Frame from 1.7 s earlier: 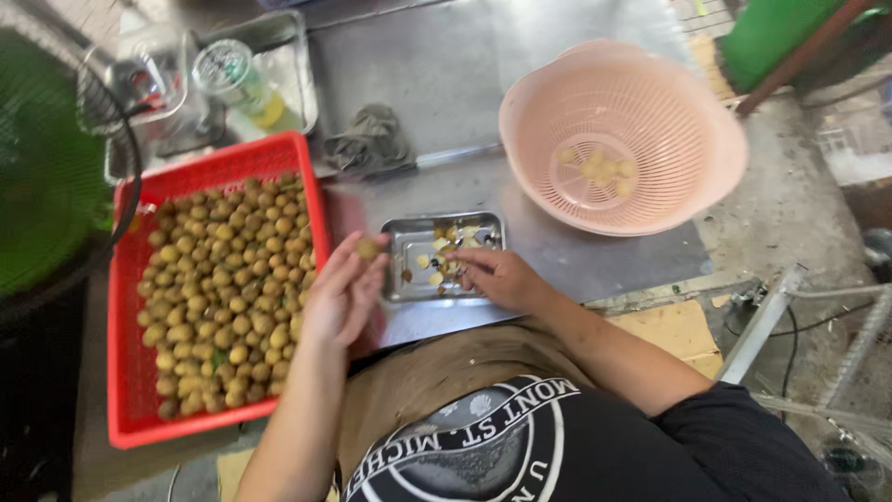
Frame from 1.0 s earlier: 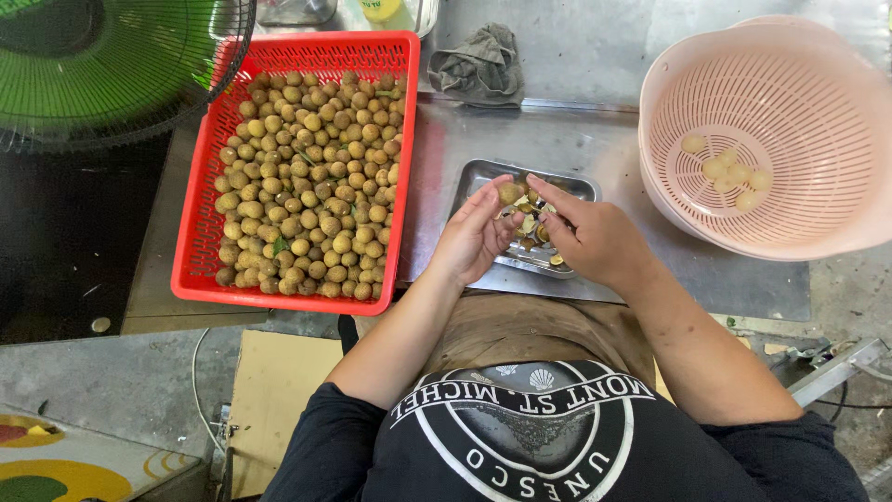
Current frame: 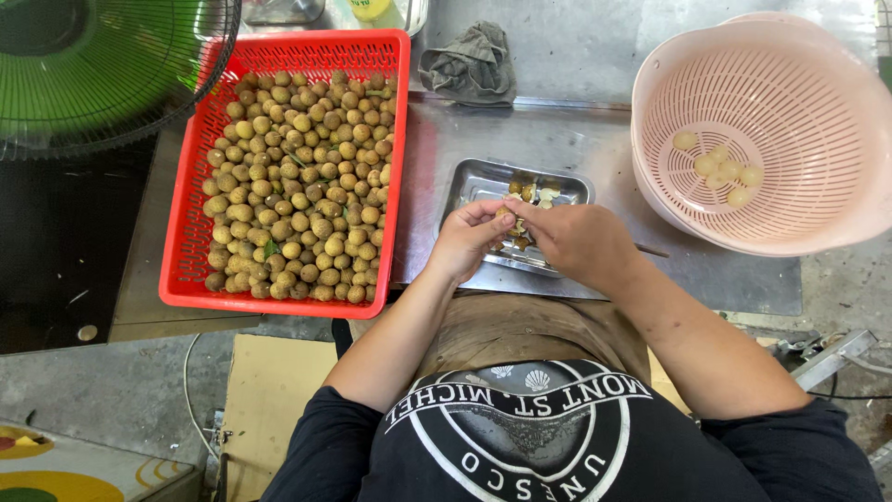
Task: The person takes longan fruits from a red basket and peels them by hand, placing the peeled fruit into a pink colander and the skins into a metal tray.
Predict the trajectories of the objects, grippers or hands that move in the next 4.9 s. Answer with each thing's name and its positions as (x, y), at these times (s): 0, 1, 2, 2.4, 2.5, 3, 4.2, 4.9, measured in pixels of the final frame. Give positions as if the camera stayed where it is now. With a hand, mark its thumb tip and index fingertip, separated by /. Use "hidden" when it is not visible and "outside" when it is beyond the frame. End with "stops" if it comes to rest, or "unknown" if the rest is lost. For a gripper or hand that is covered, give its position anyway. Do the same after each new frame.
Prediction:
thin metal pitting tool: (592, 231) (546, 221) (588, 248) (594, 244) (590, 242) (545, 242) (540, 219) (549, 220)
longan fruit: (507, 212) (508, 204) (509, 227) (512, 230) (509, 237) (512, 237) (517, 219) (503, 200)
left hand: (506, 219)/(510, 207) (502, 213)/(509, 189) (507, 208)/(516, 242) (511, 225)/(515, 224) (501, 214)/(513, 246) (509, 226)/(506, 243) (515, 227)/(521, 212) (496, 210)/(497, 186)
right hand: (524, 231)/(504, 205) (538, 227)/(537, 216) (526, 241)/(541, 239) (532, 240)/(544, 240) (538, 245)/(538, 244) (530, 241)/(532, 244) (525, 221)/(529, 215) (529, 228)/(528, 212)

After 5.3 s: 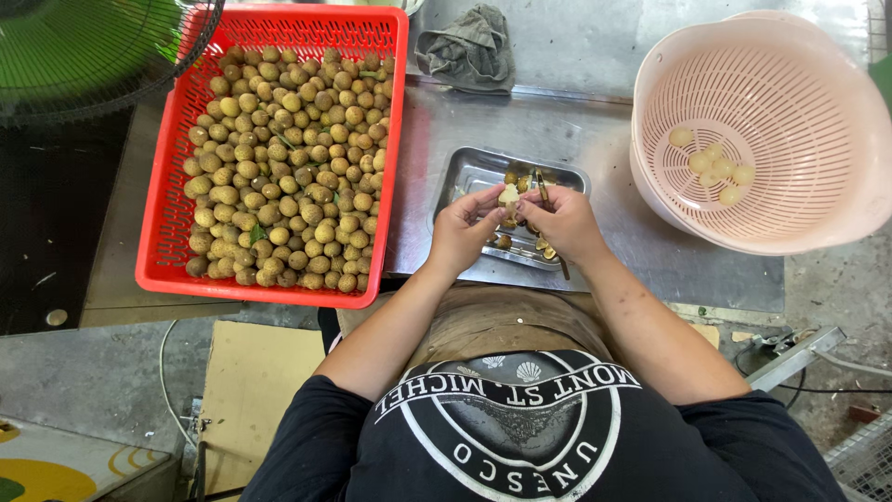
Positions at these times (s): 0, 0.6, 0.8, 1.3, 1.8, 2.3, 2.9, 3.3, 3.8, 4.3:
thin metal pitting tool: (552, 220) (533, 224) (535, 222) (538, 223) (544, 229) (565, 207) (545, 223) (531, 234) (598, 220) (577, 235)
longan fruit: (509, 197) (516, 212) (517, 214) (525, 213) (526, 216) (537, 207) hidden hidden hidden hidden
longan fruit: hidden hidden hidden hidden hidden hidden hidden (452, 186) (497, 194) (505, 212)
left hand: (503, 212)/(502, 187) (510, 211)/(512, 201) (518, 208)/(521, 206) (519, 197)/(520, 192) (529, 213)/(523, 217) (527, 203)/(528, 203) (304, 216)/(310, 194) (443, 190)/(455, 170) (488, 194)/(506, 182) (495, 203)/(511, 207)
right hand: (522, 207)/(518, 205) (517, 226)/(509, 208) (522, 227)/(515, 213) (532, 221)/(520, 208) (534, 228)/(523, 216) (544, 202)/(544, 198) (704, 172)/(697, 157) (530, 238)/(517, 232) (529, 216)/(500, 177) (522, 223)/(505, 195)

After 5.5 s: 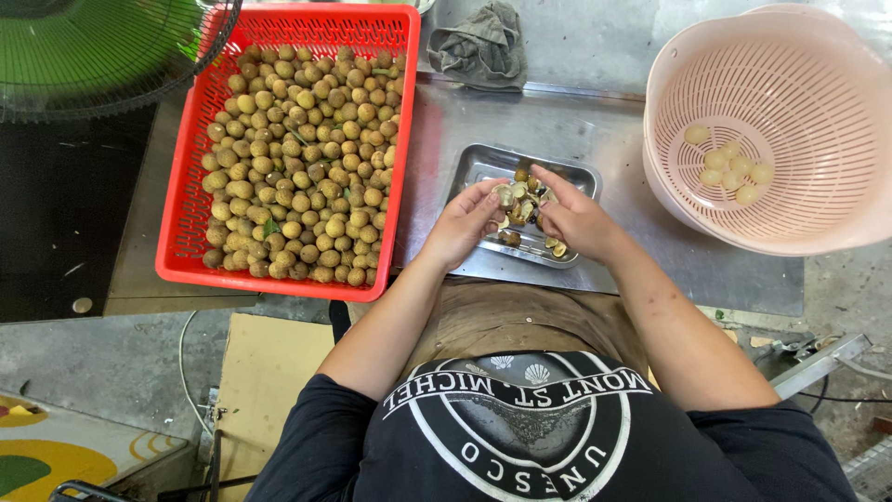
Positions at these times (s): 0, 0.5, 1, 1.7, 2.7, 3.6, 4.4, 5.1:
thin metal pitting tool: (551, 198) (556, 206) (554, 212) (551, 219) (583, 232) (556, 225) (570, 217) (550, 207)
longan fruit: (502, 195) (510, 209) (513, 211) (502, 203) (505, 218) (504, 214) (517, 210) (516, 202)
left hand: (496, 198)/(511, 184) (500, 202)/(516, 213) (500, 201)/(522, 216) (493, 193)/(509, 198) (500, 206)/(513, 214) (494, 196)/(515, 227) (513, 218)/(520, 203) (505, 214)/(514, 186)
right hand: (544, 208)/(535, 168) (543, 196)/(522, 176) (533, 210)/(515, 196) (533, 219)/(527, 213) (521, 227)/(535, 225) (525, 221)/(524, 239) (522, 216)/(534, 210) (523, 217)/(527, 194)

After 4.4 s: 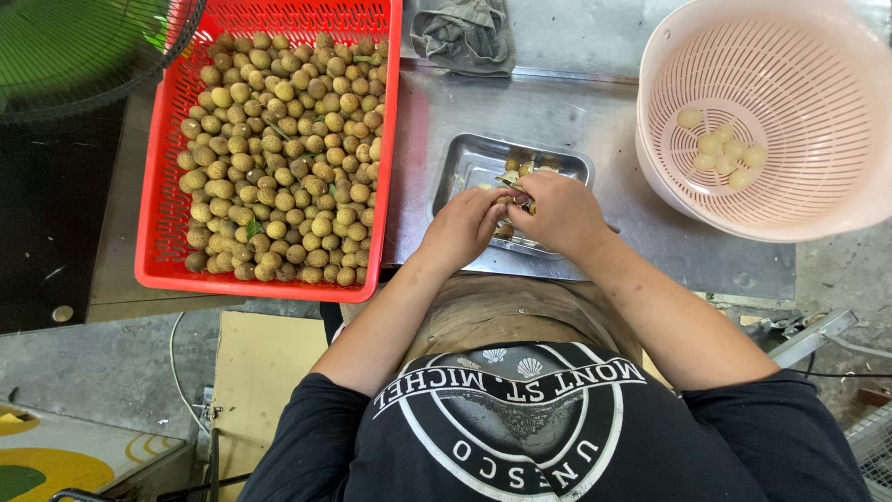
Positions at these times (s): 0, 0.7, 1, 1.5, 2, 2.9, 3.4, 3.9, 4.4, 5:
thin metal pitting tool: (560, 206) (539, 196) (542, 185) (543, 198) (667, 180) (545, 207) (591, 201) (573, 206) (542, 200) (533, 203)
longan fruit: (506, 201) (504, 193) (507, 195) (501, 194) (575, 183) (778, 153) stops
longan fruit: hidden hidden hidden hidden hidden (471, 171) (495, 182) (488, 187) (490, 184) (498, 186)
left hand: (502, 208)/(509, 193) (495, 205)/(503, 175) (496, 197)/(507, 175) (493, 189)/(499, 178) (449, 195)/(445, 154) (456, 180)/(470, 152) (482, 186)/(497, 169) (484, 187)/(496, 173) (483, 194)/(492, 170) (495, 200)/(494, 168)
right hand: (511, 207)/(523, 200) (513, 208)/(517, 184) (518, 185)/(520, 192) (516, 202)/(515, 171) (724, 112)/(668, 122) (522, 210)/(501, 178) (522, 203)/(494, 171) (521, 200)/(493, 176) (532, 207)/(527, 190) (516, 202)/(510, 196)

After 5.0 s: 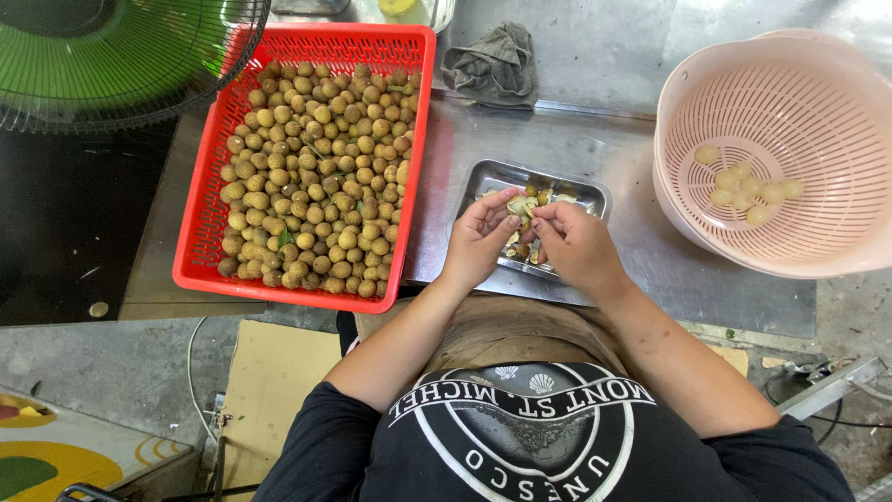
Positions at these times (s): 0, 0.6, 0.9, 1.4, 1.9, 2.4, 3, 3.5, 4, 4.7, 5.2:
thin metal pitting tool: (552, 226) (591, 251) (596, 248) (558, 245) (555, 243) (553, 223) (554, 237) (641, 231) (641, 275) (570, 238) (611, 236)
longan fruit: (519, 208) (514, 230) (517, 230) (513, 232) (503, 222) (524, 220) (522, 209) hidden hidden (751, 147) (751, 147)
longan fruit: hidden hidden hidden hidden hidden hidden hidden hidden hidden (495, 196) (516, 208)
left hand: (515, 221)/(515, 191) (510, 212)/(505, 254) (510, 226)/(521, 221) (510, 223)/(506, 241) (501, 206)/(503, 242) (525, 232)/(529, 206) (508, 214)/(506, 201) (516, 231)/(487, 191) (286, 198)/(285, 170) (478, 199)/(498, 175) (509, 210)/(524, 194)
right hand: (536, 223)/(530, 218) (535, 241)/(550, 240) (534, 242)/(548, 242) (535, 243)/(540, 249) (534, 236)/(525, 253) (534, 226)/(533, 215) (540, 209)/(531, 207) (645, 192)/(626, 200) (657, 203)/(624, 211) (551, 242)/(532, 216) (546, 234)/(518, 193)

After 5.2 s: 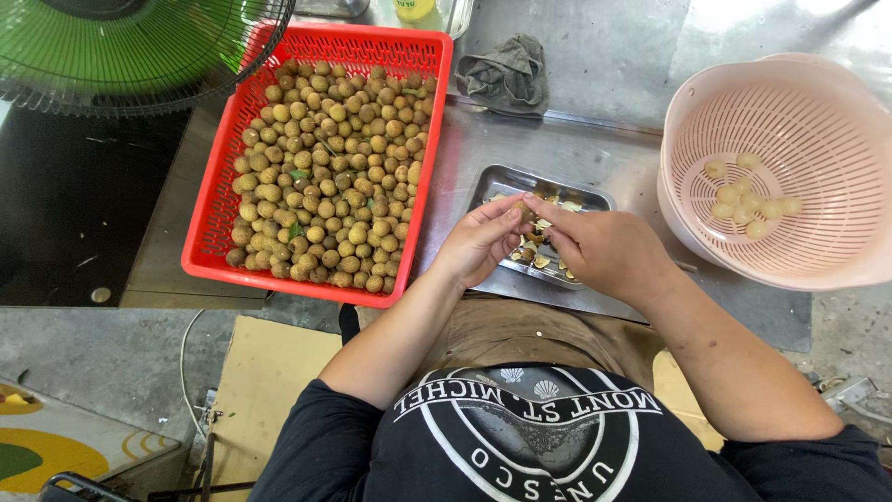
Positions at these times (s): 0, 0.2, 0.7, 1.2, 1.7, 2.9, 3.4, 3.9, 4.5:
thin metal pitting tool: (613, 241) (609, 244) (599, 249) (561, 222) (547, 227) (554, 247) (551, 233) (553, 262) (569, 241)
longan fruit: (520, 211) (519, 209) (536, 217) (517, 202) (522, 210) (517, 239) (527, 228) (505, 201) (533, 215)
left hand: (513, 213)/(528, 198) (514, 211)/(529, 201) (529, 218)/(540, 209) (508, 211)/(518, 183) (520, 221)/(522, 192) (507, 222)/(521, 249) (522, 242)/(529, 220) (500, 210)/(505, 190) (517, 216)/(529, 203)
right hand: (549, 236)/(525, 195) (552, 236)/(526, 197) (552, 235)/(534, 204) (551, 224)/(555, 209) (543, 230)/(539, 220) (535, 247)/(537, 266) (535, 240)/(537, 229) (538, 233)/(535, 232) (547, 213)/(542, 209)

